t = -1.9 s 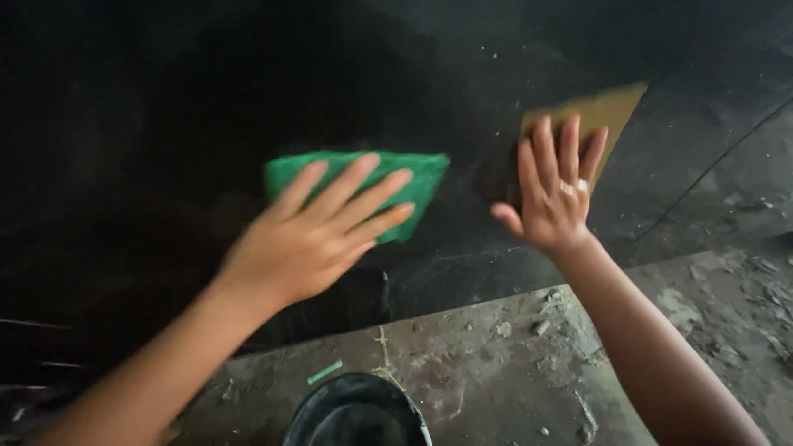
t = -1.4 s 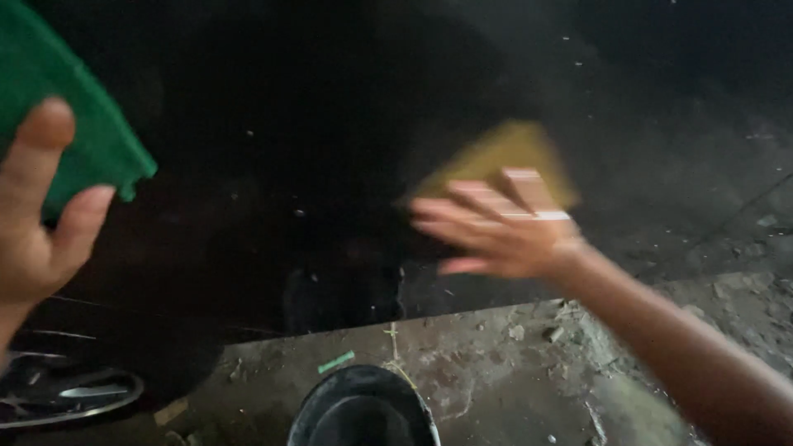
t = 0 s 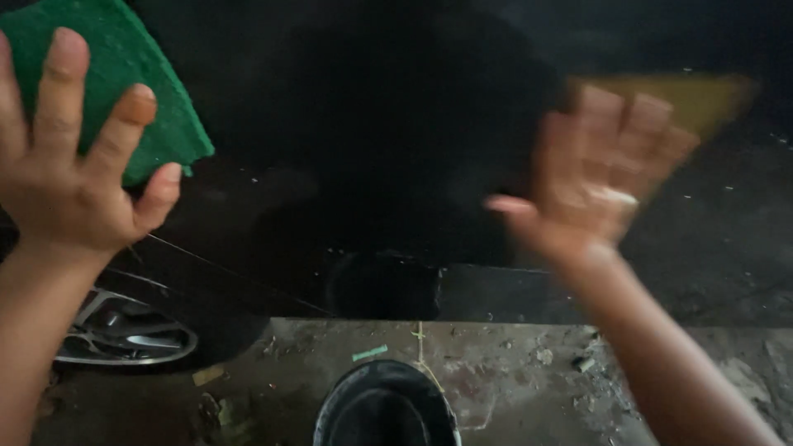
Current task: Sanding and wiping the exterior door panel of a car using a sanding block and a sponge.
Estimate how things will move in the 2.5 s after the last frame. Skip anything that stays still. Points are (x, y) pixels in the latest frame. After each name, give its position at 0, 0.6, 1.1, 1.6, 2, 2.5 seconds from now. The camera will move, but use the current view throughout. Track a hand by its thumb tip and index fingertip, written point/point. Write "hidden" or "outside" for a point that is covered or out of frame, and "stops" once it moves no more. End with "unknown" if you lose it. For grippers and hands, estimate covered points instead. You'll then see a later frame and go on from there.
green scouring sponge: (105, 93) (184, 58) (214, 119) (205, 77) (81, 48) outside
tan sanding sheet: (638, 130) outside outside outside outside outside
left hand: (168, 177)/(141, 89) (237, 126)/(219, 52) (211, 190)/(214, 141) (276, 204)/(323, 106) (194, 204)/(212, 88) unknown
right hand: (491, 212)/(546, 115) (711, 130)/outside outside outside outside outside

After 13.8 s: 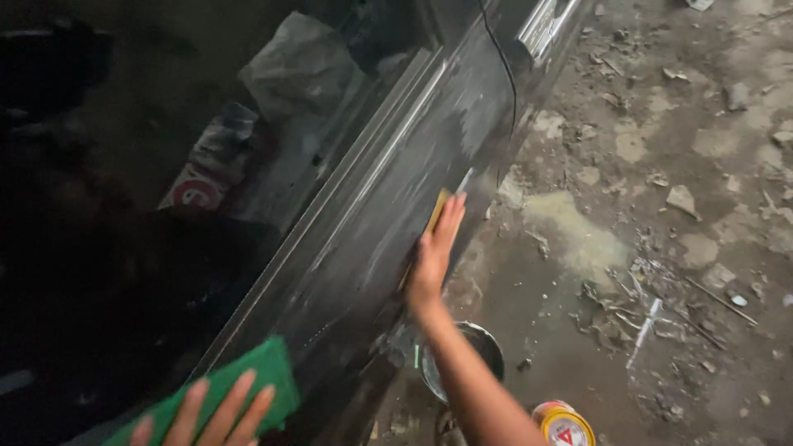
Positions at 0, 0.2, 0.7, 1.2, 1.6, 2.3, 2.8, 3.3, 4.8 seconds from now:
green scouring sponge: hidden (301, 269) (390, 145) (391, 142) (390, 143) (394, 148) (390, 145) (391, 147) (397, 145)
tan sanding sheet: (429, 229) (413, 271) (447, 221) (450, 223) (397, 327) (480, 194) (413, 298) (475, 177) (474, 169)
right hand: (428, 235)/(453, 201) (409, 281)/(434, 242) (446, 221)/(469, 194) (450, 221)/(471, 193) (407, 315)/(429, 282) (486, 198)/(497, 177) (426, 273)/(449, 240) (476, 183)/(493, 159) (471, 182)/(489, 160)

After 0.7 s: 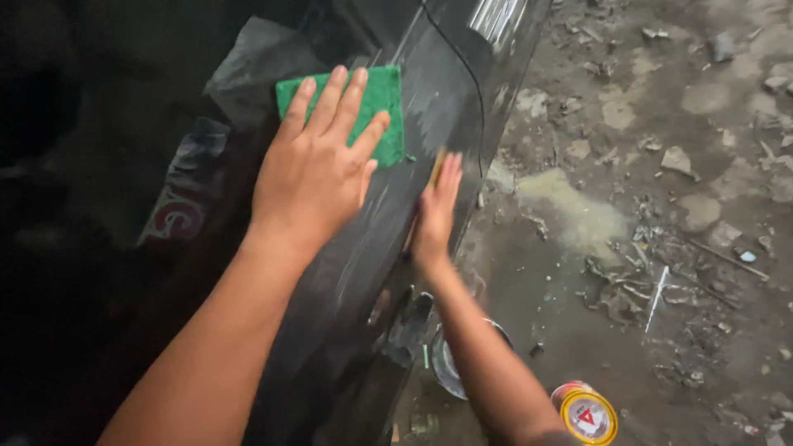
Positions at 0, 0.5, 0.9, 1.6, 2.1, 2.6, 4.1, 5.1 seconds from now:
tan sanding sheet: (426, 196) (430, 198) (389, 313) (460, 166) (402, 281) (450, 148) (449, 141) (409, 148)
left hand: (368, 163)/(383, 112) (375, 161)/(384, 108) (373, 163)/(384, 110) (377, 168)/(389, 120) (373, 165)/(381, 113) (367, 155)/(377, 116) (371, 140)/(387, 107) (370, 141)/(378, 125)
right hand: (424, 196)/(445, 164) (429, 195)/(447, 164) (397, 299)/(417, 263) (465, 169)/(475, 146) (410, 252)/(432, 216) (451, 153)/(467, 127) (448, 154)/(464, 130) (396, 169)/(402, 134)

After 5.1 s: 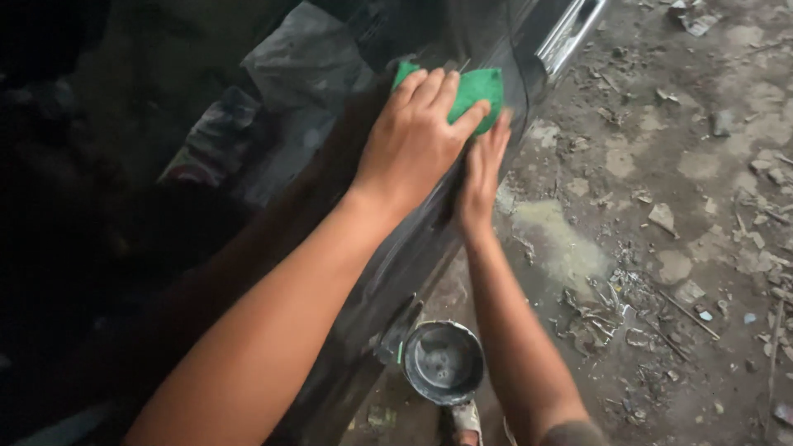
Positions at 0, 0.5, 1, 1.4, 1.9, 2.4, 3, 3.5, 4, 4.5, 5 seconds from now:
green scouring sponge: (450, 99) (328, 201) (280, 248) (280, 233) (293, 235) (300, 233) (277, 293) (269, 298) (246, 321) (186, 429) outside
tan sanding sheet: (488, 139) (453, 150) (441, 168) (393, 242) (398, 246) (414, 208) (485, 100) (496, 77) (492, 87) (375, 252) (311, 381)
left hand: (471, 120)/(481, 107) (350, 225)/(381, 198) (297, 290)/(322, 245) (299, 273)/(316, 226) (313, 275)/(331, 229) (319, 268)/(339, 228) (290, 322)/(318, 274) (283, 326)/(303, 281) (265, 351)/(281, 298) outside/(218, 415) outside
right hand: (471, 157)/(484, 124) (433, 175)/(455, 136) (442, 188)/(455, 155) (382, 254)/(403, 217) (389, 263)/(409, 226) (392, 226)/(408, 184) (466, 116)/(483, 83) (476, 93)/(504, 62) (485, 103)/(497, 75) (367, 318)/(360, 292) (332, 425)/(290, 433)

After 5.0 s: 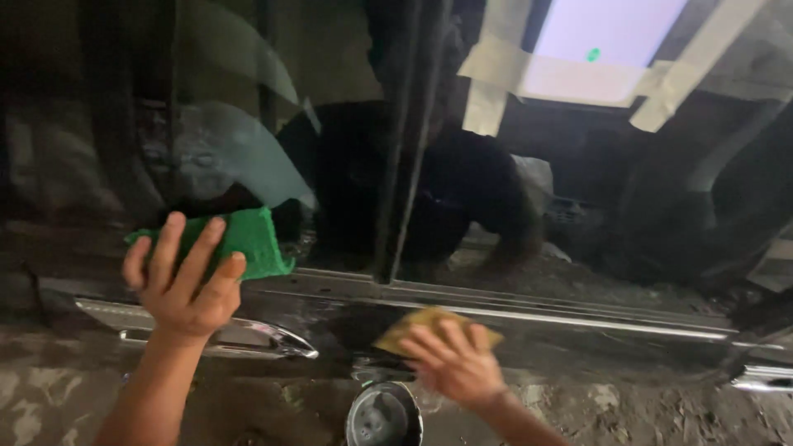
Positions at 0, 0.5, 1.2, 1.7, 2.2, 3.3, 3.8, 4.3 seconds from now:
green scouring sponge: (217, 247) (236, 250) (249, 236) (247, 235) (247, 238) (246, 227) (256, 222) (258, 227)
tan sanding sheet: (437, 336) (426, 341) (450, 334) (440, 330) (433, 328) (464, 329) (420, 320) (459, 324)
left hand: (237, 269)/(243, 251) (250, 270)/(256, 253) (254, 266)/(265, 242) (253, 265)/(264, 241) (250, 265)/(260, 245) (249, 254)/(261, 234) (266, 248)/(264, 226) (268, 253)/(262, 233)
right hand: (410, 368)/(398, 340) (376, 360)/(376, 327) (401, 362)/(392, 329) (394, 356)/(384, 324) (388, 354)/(378, 323) (439, 339)/(416, 323) (387, 337)/(371, 316) (409, 333)/(405, 308)

